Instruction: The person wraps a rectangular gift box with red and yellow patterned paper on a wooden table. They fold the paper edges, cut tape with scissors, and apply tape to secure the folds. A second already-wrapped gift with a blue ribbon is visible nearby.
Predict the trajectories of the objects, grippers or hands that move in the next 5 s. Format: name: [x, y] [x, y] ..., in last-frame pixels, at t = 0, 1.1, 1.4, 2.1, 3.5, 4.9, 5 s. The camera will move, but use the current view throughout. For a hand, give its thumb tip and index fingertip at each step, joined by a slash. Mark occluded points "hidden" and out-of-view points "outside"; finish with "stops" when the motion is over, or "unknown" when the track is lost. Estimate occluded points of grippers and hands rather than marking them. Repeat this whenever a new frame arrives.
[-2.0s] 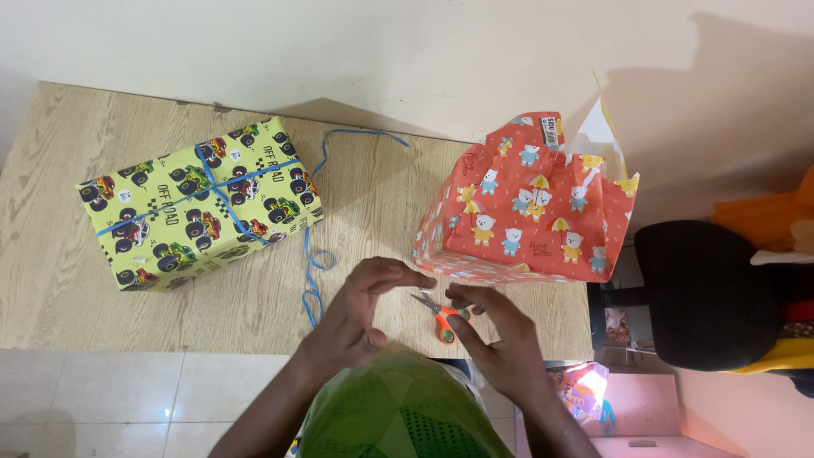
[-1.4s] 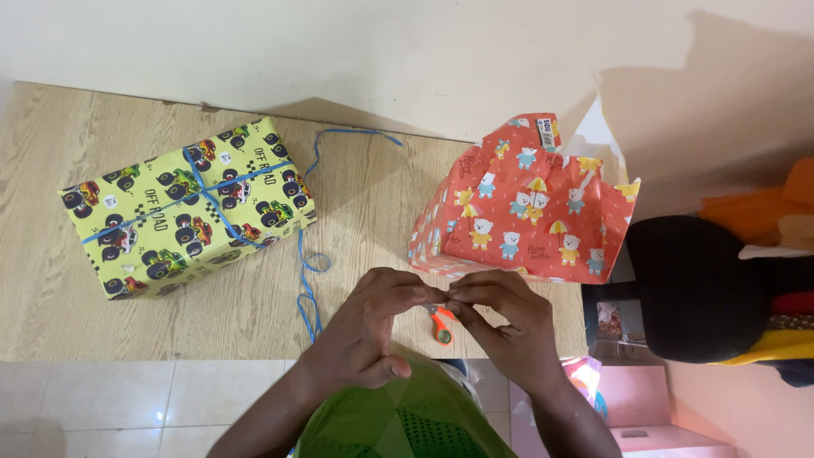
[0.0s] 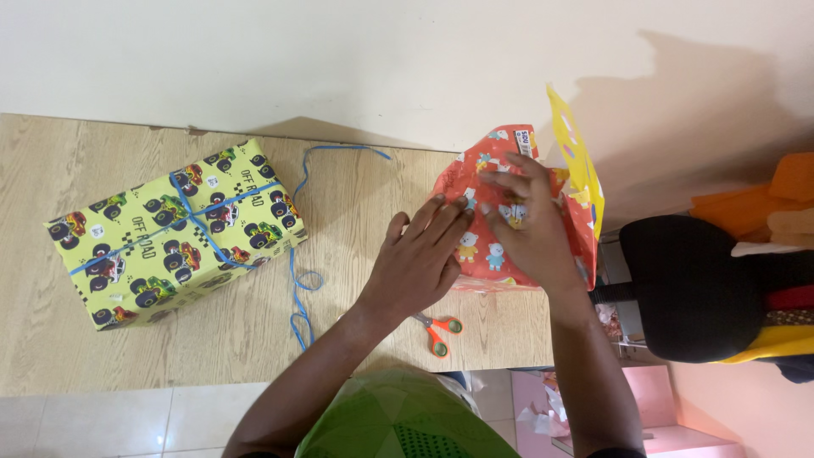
left hand: [448, 252]/[464, 213] [443, 261]/[456, 223] [444, 259]/[455, 223] [442, 259]/[454, 200] [451, 254]/[453, 197] [437, 253]/[434, 194] [439, 249]/[420, 192]
right hand: [487, 210]/[508, 162] [516, 201]/[464, 208] [521, 203]/[470, 211] [519, 200]/[464, 211] [509, 202]/[479, 200] [537, 257]/[559, 238] [578, 269]/[626, 259]

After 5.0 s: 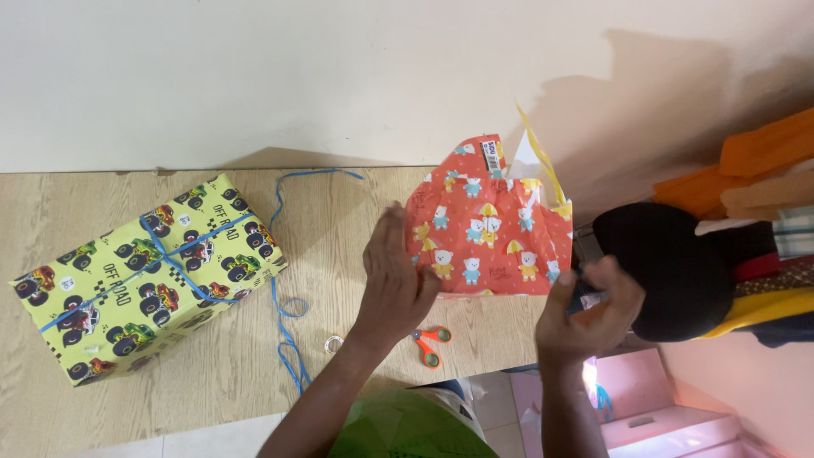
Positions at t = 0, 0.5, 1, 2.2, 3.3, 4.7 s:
gift box in red and yellow paper: [490, 225] [480, 225] [484, 223] [490, 226] [488, 229] [502, 244]
left hand: [424, 268]/[398, 215] [425, 250]/[398, 210] [446, 256]/[430, 208] [514, 277]/[525, 227] [532, 274]/[496, 208] [342, 352]/[307, 326]
right hand: [559, 269]/[603, 255] [536, 260]/[537, 227] [521, 265]/[521, 230] [539, 279]/[549, 254] [549, 270]/[554, 242] [607, 302]/[616, 267]

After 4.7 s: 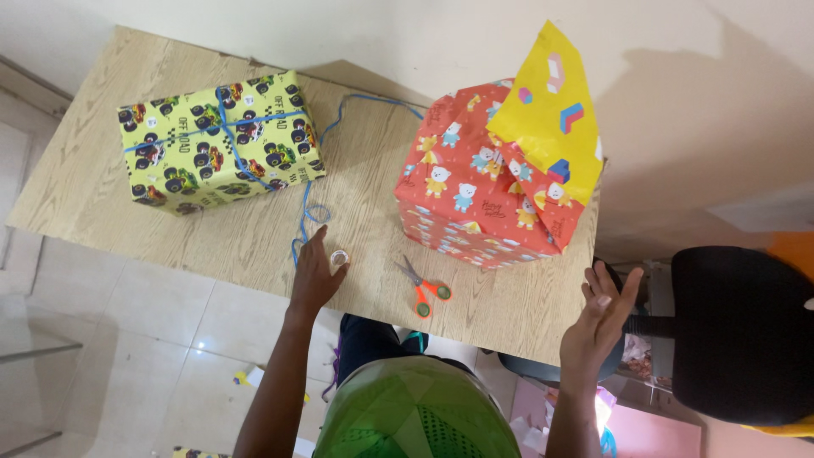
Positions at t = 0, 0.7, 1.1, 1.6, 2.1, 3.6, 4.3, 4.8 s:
small roll of clear tape: [340, 260] [399, 268] [514, 329] [526, 333] [522, 317] [507, 328] [469, 314] [458, 320]
left hand: [346, 266]/[323, 228] [400, 290]/[359, 249] [499, 350]/[475, 298] [512, 354]/[499, 307] [512, 343]/[493, 294] [528, 357]/[545, 326] [480, 336]/[497, 303] [469, 345]/[485, 308]
right hand: [606, 295]/[640, 269] [555, 325]/[590, 297] [509, 373]/[548, 291] [543, 353]/[551, 323] [540, 331]/[552, 324] [615, 320]/[580, 285] [420, 307]/[425, 299] [409, 286]/[415, 286]

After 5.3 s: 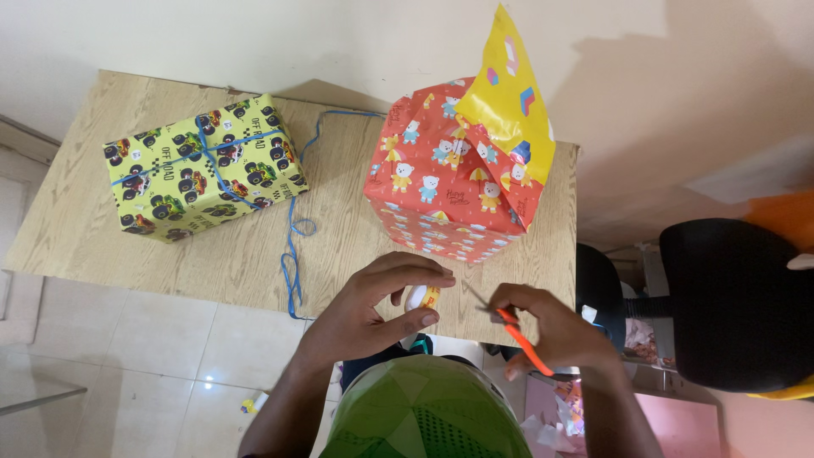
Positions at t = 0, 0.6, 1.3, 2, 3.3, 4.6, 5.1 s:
orange-handled scissors: [505, 323] [510, 317] [509, 317] [502, 316] [478, 293] stops
small roll of clear tape: [422, 299] [428, 301] [435, 305] [428, 311] [371, 258] stops
left hand: [436, 321]/[448, 281] [444, 325]/[458, 286] [451, 329]/[465, 290] [441, 339]/[453, 274] [391, 270]/[374, 240] [462, 350]/[461, 286] [466, 188]/[500, 166]
right hand: [506, 383]/[497, 323] [514, 381]/[513, 319] [509, 374]/[501, 312] [503, 366]/[499, 311] [485, 315]/[487, 287] [494, 300]/[492, 291] [508, 232]/[521, 205]

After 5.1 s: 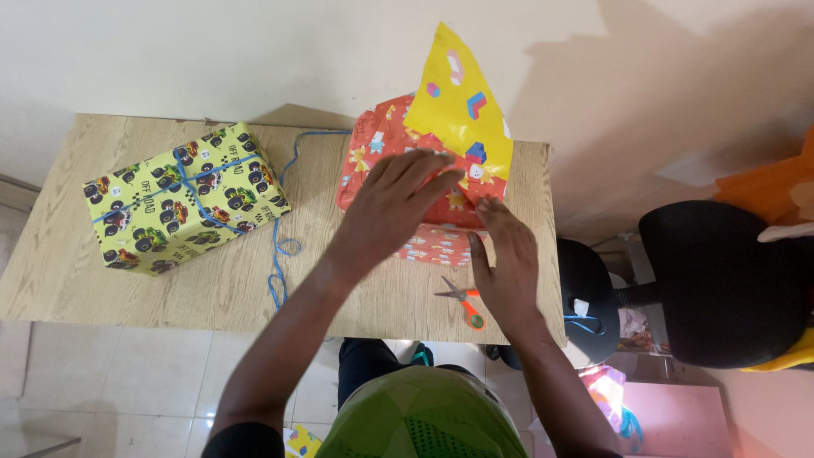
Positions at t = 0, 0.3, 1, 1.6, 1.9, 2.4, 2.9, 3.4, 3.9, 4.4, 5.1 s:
left hand: [426, 197]/[455, 172] [433, 183]/[464, 163] [434, 192]/[445, 174] [448, 229]/[441, 174] [444, 225]/[433, 175] [447, 233]/[449, 194] [444, 234]/[460, 201] [447, 232]/[446, 191] [447, 232]/[452, 202] [443, 233]/[466, 199] [443, 235]/[458, 207]
right hand: [474, 235]/[481, 208] [477, 231]/[484, 206] [476, 234]/[485, 206] [515, 207]/[511, 195] [491, 208]/[484, 205] [471, 214]/[479, 200] [473, 217]/[476, 201] [479, 215]/[481, 209] [473, 223]/[476, 209] [473, 225]/[475, 209] [470, 230]/[476, 211]

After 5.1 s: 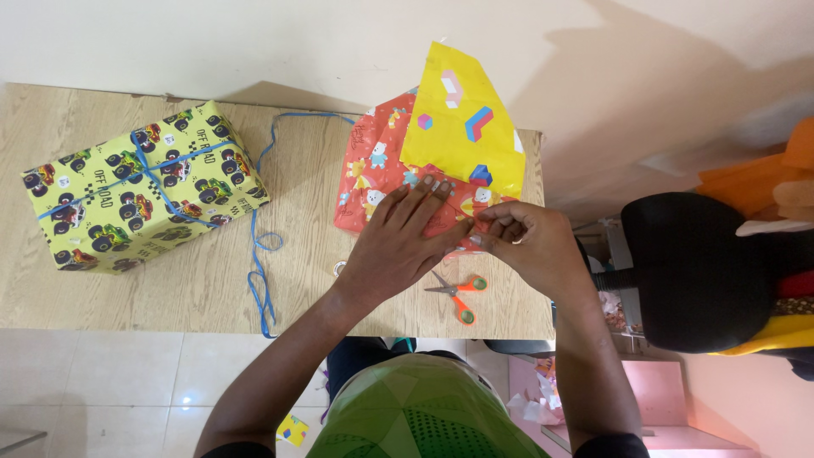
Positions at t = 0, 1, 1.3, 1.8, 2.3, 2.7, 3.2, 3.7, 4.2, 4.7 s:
small roll of clear tape: [340, 268] [340, 268] [340, 268] [340, 268] [340, 268] [340, 268] [340, 268] [343, 278] [424, 350] [506, 395]
left hand: [449, 248]/[466, 218] [449, 248]/[465, 221] [449, 249]/[463, 224] [455, 251]/[438, 220] [456, 244]/[440, 208] [435, 251]/[419, 229] [355, 289]/[318, 252] [351, 283]/[328, 260] [407, 315]/[355, 290] [446, 347]/[410, 318]
right hand: [477, 240]/[482, 219] [479, 220]/[488, 220] [484, 212]/[506, 198] [473, 214]/[509, 196] [461, 240]/[500, 203] [518, 252]/[553, 239] [540, 279]/[572, 268] [541, 289]/[571, 277] [469, 323]/[489, 273] [468, 354]/[463, 282]

